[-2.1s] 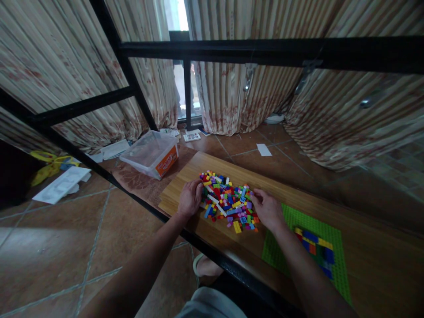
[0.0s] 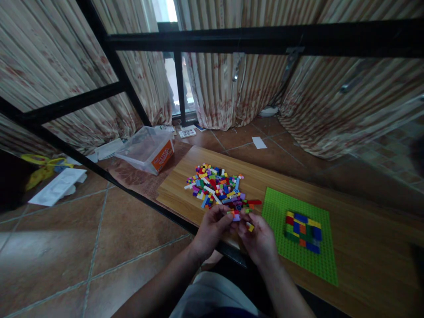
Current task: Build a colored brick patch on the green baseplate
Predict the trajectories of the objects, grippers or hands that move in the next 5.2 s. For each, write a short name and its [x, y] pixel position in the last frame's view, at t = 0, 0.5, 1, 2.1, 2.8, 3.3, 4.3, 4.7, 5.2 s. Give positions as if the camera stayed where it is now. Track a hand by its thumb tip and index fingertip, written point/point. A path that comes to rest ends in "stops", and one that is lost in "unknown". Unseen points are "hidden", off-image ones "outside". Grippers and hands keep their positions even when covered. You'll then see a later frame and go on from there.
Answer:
yellow brick: [233, 214] [233, 214] [233, 214] [233, 214] [233, 214] [233, 211] [335, 254] [322, 244] [319, 242]
small pink brick piece: [237, 216] [237, 216] [240, 218] [242, 183] hidden hidden hidden hidden hidden
left hand: [236, 214]/[233, 214] [240, 215]/[235, 214] [242, 217]/[236, 214] [235, 224]/[232, 220] [232, 230]/[231, 222] [230, 225]/[227, 217] [235, 225]/[227, 214] stops
right hand: [249, 214]/[244, 215] [240, 212]/[234, 215] [243, 211]/[237, 212] [240, 177]/[241, 176] [244, 189]/[240, 186] [233, 217]/[230, 211] [335, 260]/[334, 256] [324, 247]/[322, 245] [322, 247]/[323, 244]

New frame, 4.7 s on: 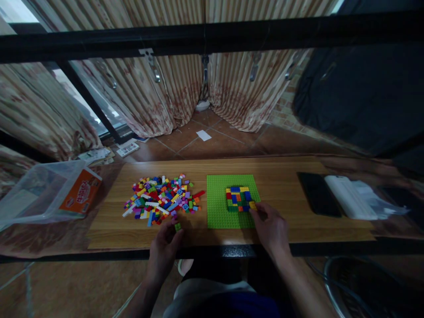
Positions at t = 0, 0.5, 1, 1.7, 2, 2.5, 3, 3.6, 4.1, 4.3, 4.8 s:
small lime green brick: [178, 227] [178, 226] [178, 226] [178, 227] [192, 224] [226, 193] [229, 191] stops
left hand: [184, 230]/[178, 223] [185, 229]/[179, 223] [185, 229]/[180, 223] [184, 230]/[178, 223] [196, 230]/[192, 221] [225, 199]/[226, 191] [229, 195]/[228, 189] [227, 196]/[228, 192] [228, 196]/[228, 189] [225, 186]/[228, 189] [232, 187]/[233, 190]
right hand: [253, 207]/[255, 206] [251, 208]/[254, 204] [250, 199]/[254, 205] [250, 201]/[252, 208] [261, 201]/[257, 208] [269, 196]/[266, 197] [269, 196]/[267, 198] [267, 197]/[265, 199] stops

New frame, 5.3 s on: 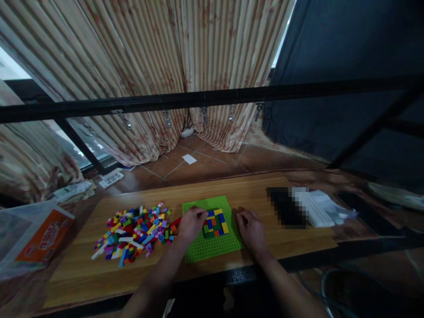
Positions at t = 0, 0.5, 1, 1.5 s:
green baseplate with brick patch: [211, 228] [211, 228] [210, 223] [202, 222]
left hand: [205, 213]/[208, 216] [213, 230]/[211, 212] [209, 212]/[207, 210] [200, 210]/[198, 210]

